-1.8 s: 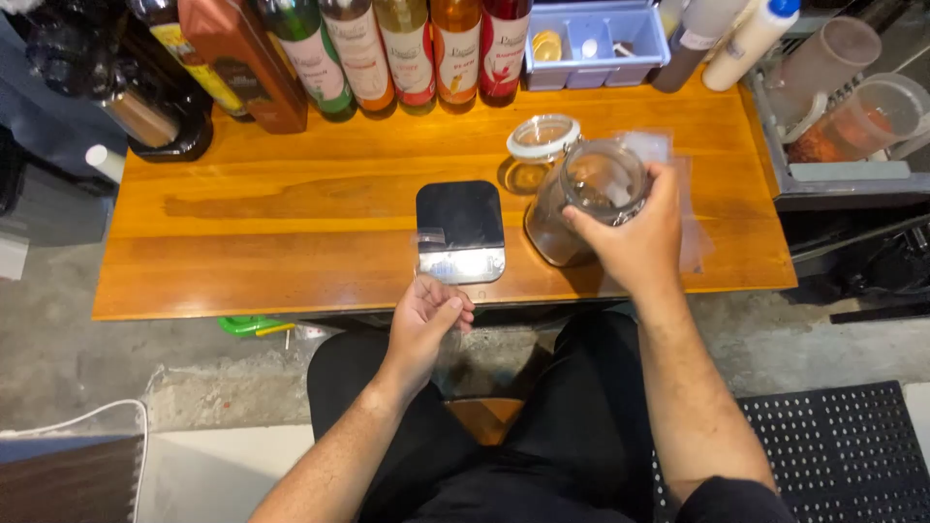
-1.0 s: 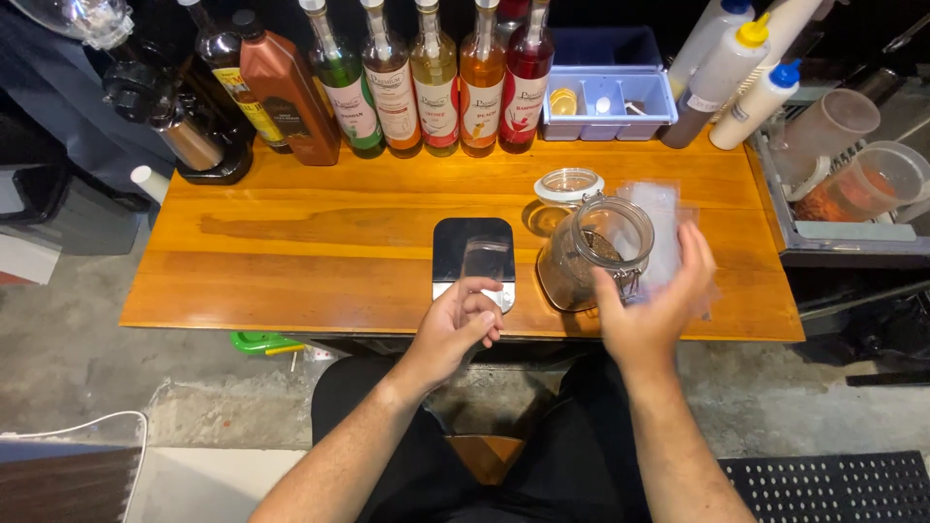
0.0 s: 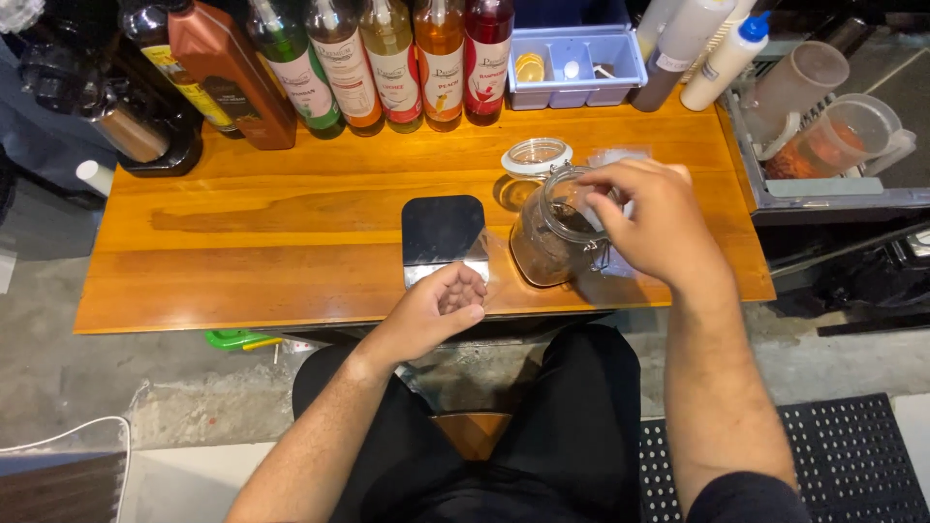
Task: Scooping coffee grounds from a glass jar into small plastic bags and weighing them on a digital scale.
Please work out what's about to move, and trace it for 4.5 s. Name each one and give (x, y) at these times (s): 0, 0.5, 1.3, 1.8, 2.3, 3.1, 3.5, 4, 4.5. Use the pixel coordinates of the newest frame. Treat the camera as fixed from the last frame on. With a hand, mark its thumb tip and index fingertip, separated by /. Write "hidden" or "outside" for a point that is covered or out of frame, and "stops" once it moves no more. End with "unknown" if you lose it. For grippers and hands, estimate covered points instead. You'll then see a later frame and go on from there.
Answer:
small clear plastic bag: (471, 263) (462, 239) (491, 212) (504, 216) (514, 223) (516, 226) (504, 229) (500, 223) (479, 206)
long metal spoon: hidden (575, 190) (592, 195) (637, 181) (683, 157) (630, 142) (594, 151) (690, 128) (591, 196)
left hand: (484, 310)/(486, 290) (470, 293)/(470, 271) (494, 257)/(500, 247) (509, 230)/(516, 227) (522, 219)/(531, 238) (512, 204)/(547, 224) (505, 198)/(549, 213) (497, 184)/(537, 201) (458, 172)/(510, 166)
right hand: (586, 196)/(576, 184) (577, 168)/(575, 178) (591, 183)/(586, 197) (663, 157)/(651, 159) (742, 131)/(736, 138) (680, 105)/(671, 112) (620, 117)/(611, 127) (765, 96)/(747, 108) (592, 177)/(589, 185)

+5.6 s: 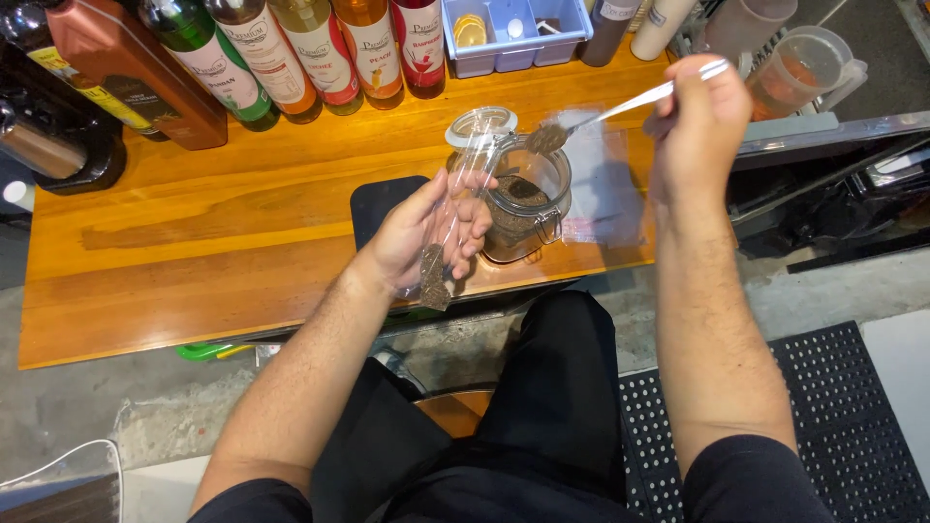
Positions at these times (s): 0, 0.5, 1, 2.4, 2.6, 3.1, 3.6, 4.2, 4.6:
small clear plastic bag: (453, 221) (460, 228) (462, 222) (436, 201) (447, 209) (453, 224) (461, 227) stops
long metal spoon: (628, 106) (591, 89) (523, 119) (550, 158) (573, 151) (607, 116) (590, 86) (544, 107) (553, 105)
left hand: (446, 170)/(494, 186) (455, 172)/(503, 188) (452, 168)/(505, 183) (426, 177)/(464, 158) (447, 176)/(483, 184) (463, 188)/(494, 204) (470, 190)/(504, 204) (464, 173)/(507, 189) (458, 173)/(502, 188)
right hand: (681, 73)/(675, 78) (645, 47)/(637, 53) (545, 67)/(537, 77) (555, 133)/(544, 146) (591, 121)/(581, 127) (660, 85)/(653, 87) (640, 47)/(632, 43) (583, 53)/(575, 68) (592, 62)/(587, 69)

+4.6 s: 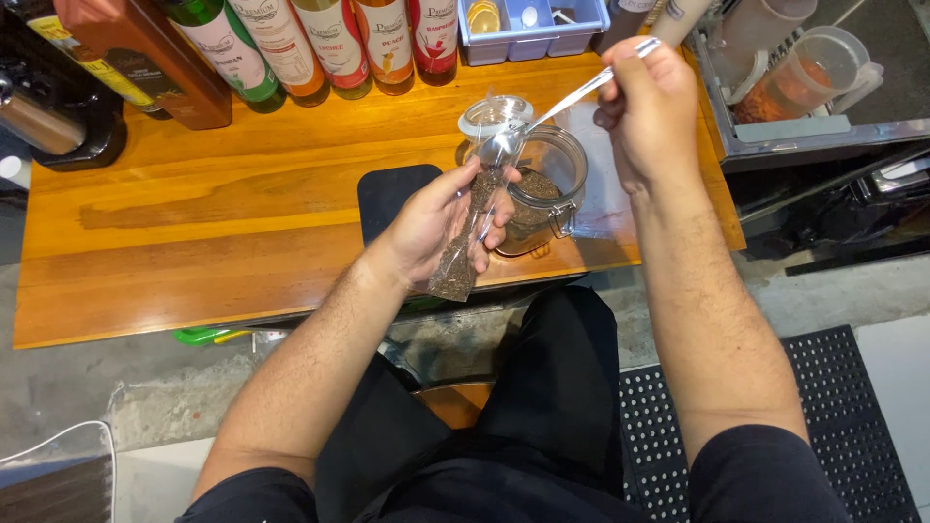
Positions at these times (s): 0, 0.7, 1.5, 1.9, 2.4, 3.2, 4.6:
small clear plastic bag: (474, 215) (372, 184) (381, 195) (383, 194) (391, 162) (374, 186) (436, 242)
long metal spoon: (574, 96) (585, 159) (562, 146) stops
left hand: (475, 162)/(519, 179) (343, 154)/(367, 123) (324, 155)/(354, 116) (355, 166)/(371, 144) (382, 154)/(388, 157) (232, 164)/(217, 159) (414, 229)/(427, 218)
right hand: (617, 52)/(612, 60) (607, 136)/(596, 142) (424, 235)/(423, 228) (430, 210)/(428, 208) (460, 269)/(454, 265) (485, 368)/(485, 374) (443, 247)/(455, 186)

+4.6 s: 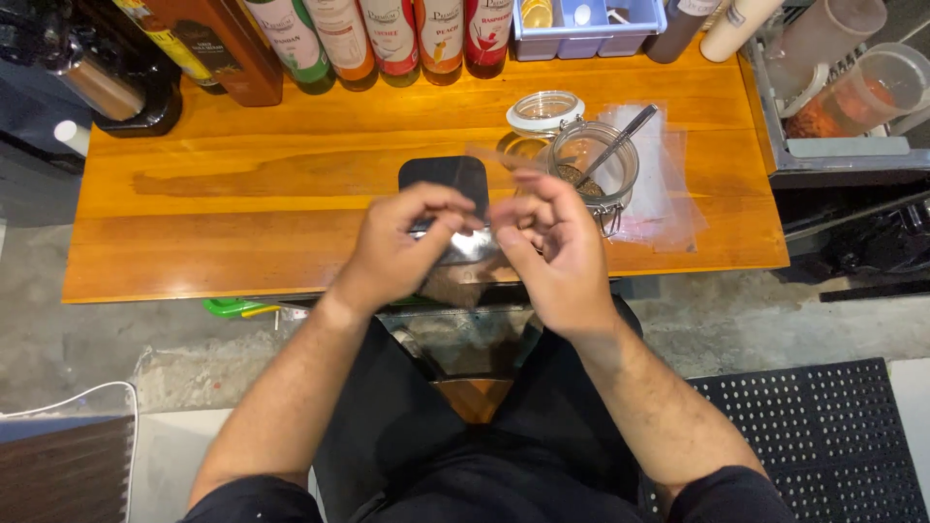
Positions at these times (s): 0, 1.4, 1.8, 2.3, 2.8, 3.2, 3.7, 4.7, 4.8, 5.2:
small clear plastic bag: (480, 232) (492, 190) (512, 192) (499, 201) (493, 177) (500, 190) (512, 200) (516, 197) (517, 196) (497, 208)
long metal spoon: (613, 147) (654, 130) (695, 122) (571, 142) (529, 168) (542, 162) (551, 164) (580, 138) (584, 131) (664, 78)
left hand: (461, 217)/(475, 206) (513, 218)/(471, 227) (527, 221)/(475, 224) (492, 194)/(487, 212) (475, 159)/(514, 160) (483, 229)/(538, 251) (499, 207)/(533, 245) (494, 210)/(534, 235) (495, 209)/(534, 233) (492, 217)/(522, 236)
right hand: (492, 236)/(508, 176) (721, 101)/(697, 113) (812, 79)/(778, 90) (620, 91)/(599, 113) (545, 124)/(531, 146) (558, 94)/(564, 113) (586, 110)/(581, 119) (647, 56)/(624, 79) (661, 51)/(637, 76) (759, 30)/(730, 37)

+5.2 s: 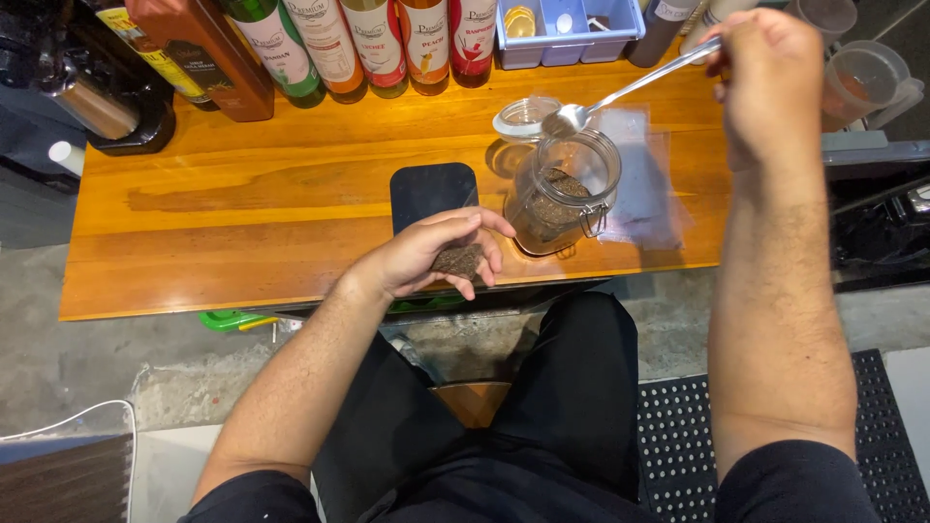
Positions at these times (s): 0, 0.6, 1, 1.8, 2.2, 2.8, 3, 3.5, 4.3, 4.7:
small clear plastic bag: (487, 211) (401, 163) (413, 169) (411, 183) (411, 183) (411, 183) (411, 183) (409, 178) (412, 147) (452, 152)
long metal spoon: (644, 80) (607, 152) (605, 157) (605, 157) (605, 157) (605, 157) (605, 157) (604, 156) (610, 158) (639, 149)
left hand: (482, 219)/(512, 237) (392, 150)/(421, 141) (403, 166)/(392, 142) (336, 183)/(331, 177) (377, 183)/(373, 175) (380, 171)/(385, 167) (374, 182)/(363, 183) (369, 147)/(365, 141) (432, 144)/(412, 152) (476, 165)/(447, 169)
right hand: (730, 32)/(703, 39) (645, 111)/(647, 129) (654, 127)/(661, 137) (716, 194)/(712, 198) (705, 199)/(700, 207) (697, 199)/(691, 207) (697, 195)/(692, 205) (627, 145)/(635, 127) (619, 133)/(602, 150) (684, 101)/(661, 122)

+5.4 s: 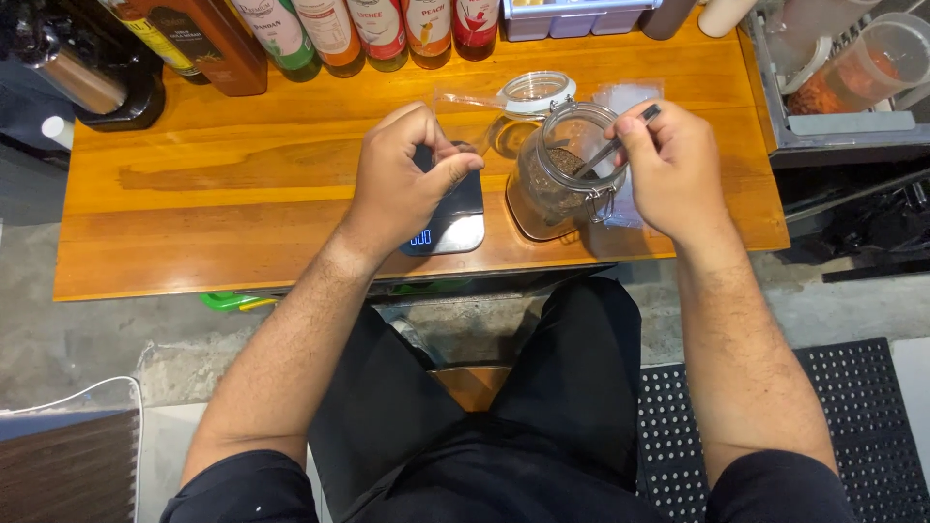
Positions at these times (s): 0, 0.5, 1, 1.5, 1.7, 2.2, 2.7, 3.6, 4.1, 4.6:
small clear plastic bag: (459, 135) (462, 138) (474, 149) (484, 155) (480, 156) (467, 149) (464, 157) (460, 139) (462, 139) (469, 139)
long metal spoon: (612, 147) (653, 134) (723, 83) (626, 78) (620, 77) (599, 75) (554, 83) (606, 147) (640, 134) (652, 136)
left hand: (485, 155)/(449, 165) (488, 163)/(444, 166) (497, 174)/(454, 175) (508, 186)/(462, 182) (505, 186)/(456, 181) (489, 187)/(464, 147) (490, 184)/(475, 120) (485, 169)/(453, 165) (487, 173)/(454, 166) (495, 176)/(464, 165)
right hand: (625, 118)/(609, 137) (694, 94)/(674, 108) (813, 37)/(795, 53) (711, 10)/(692, 32) (698, 7)/(672, 35) outside/(643, 35) (603, 2)/(597, 34) (632, 112)/(615, 129) (674, 96)/(655, 115) (706, 98)/(690, 113)

